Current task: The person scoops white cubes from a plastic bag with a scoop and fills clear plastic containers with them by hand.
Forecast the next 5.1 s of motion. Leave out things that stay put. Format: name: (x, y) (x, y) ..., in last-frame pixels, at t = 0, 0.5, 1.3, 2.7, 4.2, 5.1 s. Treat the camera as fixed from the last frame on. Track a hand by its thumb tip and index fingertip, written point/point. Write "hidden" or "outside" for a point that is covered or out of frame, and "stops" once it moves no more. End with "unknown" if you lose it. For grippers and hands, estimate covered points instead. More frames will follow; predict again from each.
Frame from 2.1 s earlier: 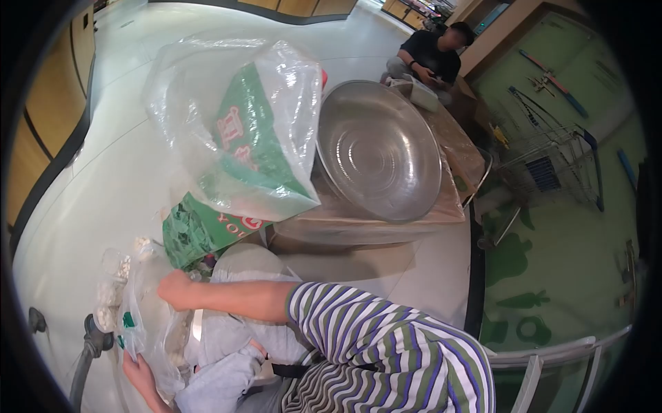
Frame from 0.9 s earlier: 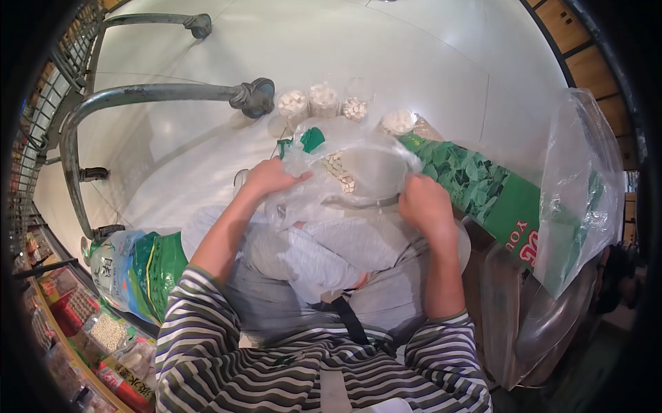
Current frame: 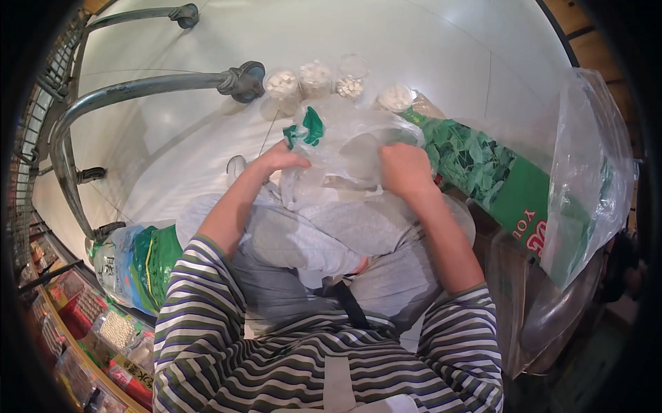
clear plastic bag with green logo: (336, 155) (325, 146) (314, 156) (300, 155) (297, 148) (309, 183)
translucent plastic scoop: (362, 157) (346, 151) (335, 151) (371, 83) (371, 103) (359, 145)
left hand: (308, 166)/(308, 145) (295, 154)/(298, 144) (260, 120)/(266, 121) (256, 145)/(262, 143) (237, 108)/(242, 104) (275, 172)/(272, 181)
right hand: (390, 166)/(389, 164) (374, 170)/(371, 165) (362, 166)/(365, 156) (433, 126)/(439, 104) (452, 160)/(458, 121) (399, 163)/(398, 156)

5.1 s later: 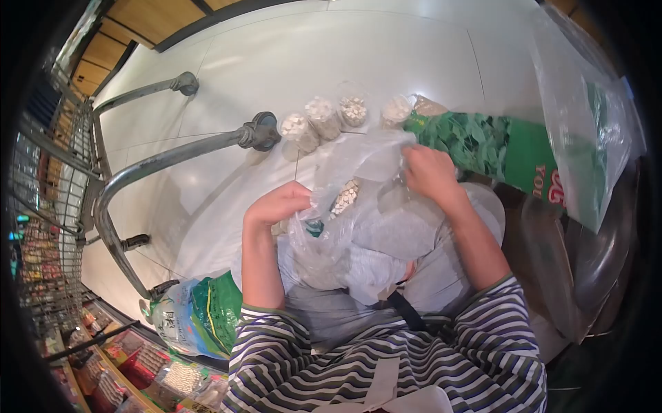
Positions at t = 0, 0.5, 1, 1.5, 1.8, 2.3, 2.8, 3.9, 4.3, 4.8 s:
clear plastic bag with green logo: (339, 206) (348, 179) (366, 179) (344, 192) (346, 191) (343, 194) (343, 194) (343, 194) (363, 191) (360, 190)
translucent plastic scoop: (374, 162) (373, 156) (381, 156) (367, 199) (358, 193) (357, 186) (360, 187) (369, 186) (384, 177) (385, 176)
green and blue printed bag: (197, 315) (197, 315) (197, 315) (197, 315) (197, 315) (197, 315) (198, 336) (221, 328) (202, 320) (202, 320)
left hand: (308, 205)/(308, 213) (334, 164)/(323, 152) (267, 199)/(281, 183) (333, 188)/(312, 164) (312, 199)/(304, 186) (241, 298)/(213, 288) (193, 359)/(188, 354) (245, 316)/(236, 316) (337, 189)/(314, 181) (334, 177)/(320, 177)
right hand: (414, 167)/(411, 161) (401, 175)/(398, 165) (423, 169)/(420, 157) (394, 198)/(395, 183) (399, 191)/(401, 177) (401, 188)/(396, 176) (400, 189)/(399, 178) (404, 188)/(409, 181) (418, 178)/(423, 175) (414, 180)/(419, 174)

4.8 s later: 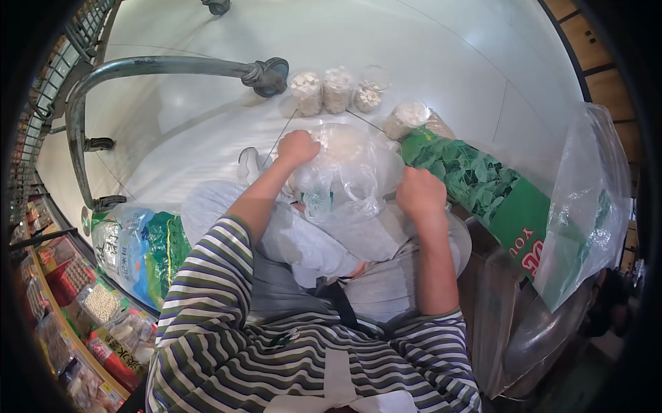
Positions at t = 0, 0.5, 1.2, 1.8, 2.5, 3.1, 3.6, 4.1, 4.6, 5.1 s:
translucent plastic scoop: (374, 170) (370, 164) (364, 169) (339, 163) (341, 152) (362, 150) (361, 155) (359, 154) (359, 145) (349, 142)
left hand: (321, 150)/(306, 144) (307, 128)/(310, 134) (305, 128)/(306, 137) (299, 116)/(294, 116) (282, 107)/(284, 109) (323, 118)/(331, 132) (318, 130)/(329, 132) (317, 125)/(322, 131) (318, 117)/(329, 125) (320, 116)/(335, 125)
right hand: (402, 186)/(408, 183) (398, 181)/(400, 182) (389, 181)/(392, 177) (376, 178)/(376, 161) (378, 171)/(380, 154) (392, 170)/(396, 163) (398, 175)/(400, 172) (400, 175)/(401, 173) (404, 160)/(405, 156) (395, 150)/(396, 142)

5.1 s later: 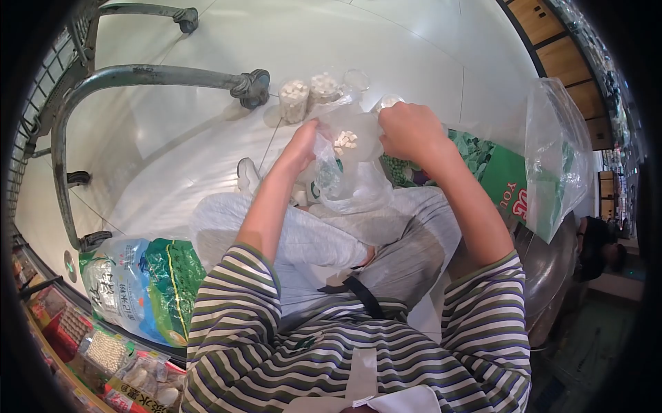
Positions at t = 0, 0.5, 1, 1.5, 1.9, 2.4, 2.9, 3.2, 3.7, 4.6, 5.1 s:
clear plastic bag with green logo: (343, 160) (348, 161) (347, 161) (345, 162) (346, 161) (326, 151) (322, 152) (319, 152) (320, 152) (325, 153) (327, 156)
left hand: (315, 119)/(328, 127) (318, 120)/(335, 129) (319, 118)/(336, 129) (325, 120)/(338, 126) (318, 118)/(333, 128) (275, 104)/(295, 107) (271, 98)/(289, 103) (269, 100)/(286, 101) (272, 101)/(288, 102) (279, 100)/(295, 107) (290, 107)/(301, 118)
right hand: (396, 138)/(395, 131) (398, 136)/(395, 132) (391, 130)/(389, 129) (379, 132)/(378, 133) (398, 138)/(400, 133) (389, 159)/(389, 144) (391, 160)/(389, 144) (389, 160)/(389, 143) (389, 160)/(389, 145) stops

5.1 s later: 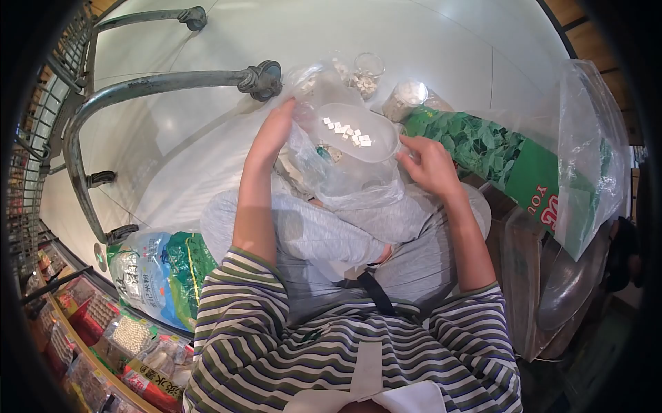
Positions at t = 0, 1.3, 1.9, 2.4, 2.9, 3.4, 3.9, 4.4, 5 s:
clear plastic bag with green logo: (336, 150) (363, 154) (363, 150) (359, 150) (344, 150) (331, 142) (330, 134) (326, 136) (332, 141)
translucent plastic scoop: (357, 132) (358, 131) (350, 130) (369, 128) (370, 131) (366, 128) (399, 83) (398, 58) (389, 136)
left hand: (291, 100)/(307, 110) (331, 110)/(351, 113) (337, 109)/(356, 111) (336, 110)/(356, 112) (318, 106)/(334, 106) (273, 93)/(290, 87) (271, 90)/(289, 84) (275, 91)/(292, 85) (273, 98)/(291, 98)
right hand: (401, 157)/(402, 141) (398, 137)/(403, 137) (381, 137)/(380, 135) (402, 134)/(406, 124) (411, 156)/(412, 138) (415, 159)/(416, 140) (451, 105)/(454, 92) (439, 56)/(441, 50) (449, 144)/(449, 131)

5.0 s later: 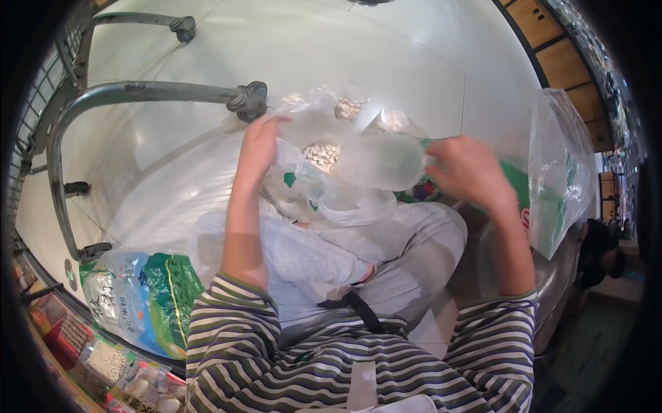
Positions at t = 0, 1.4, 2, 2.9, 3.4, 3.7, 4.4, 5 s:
clear plastic bag with green logo: (326, 165) (324, 198) (331, 203) (323, 213) (338, 195) (317, 185) (327, 181) (321, 169)
translucent plastic scoop: (383, 162) (387, 176) (377, 181) (372, 174) (357, 164) (352, 160) (343, 158) (386, 118)
left hand: (273, 120)/(288, 121) (319, 153)/(321, 153) (333, 149)/(332, 155) (336, 156)/(337, 157) (340, 141)/(341, 137) (319, 123)/(324, 131) (293, 139)/(302, 125) (274, 130)/(282, 128)
right hand: (436, 169)/(435, 158) (408, 165)/(405, 161) (402, 173)/(398, 168) (395, 190)/(398, 189) (384, 185)/(384, 178) (387, 182)/(387, 170) (392, 180)/(393, 165) (431, 148)/(435, 133)

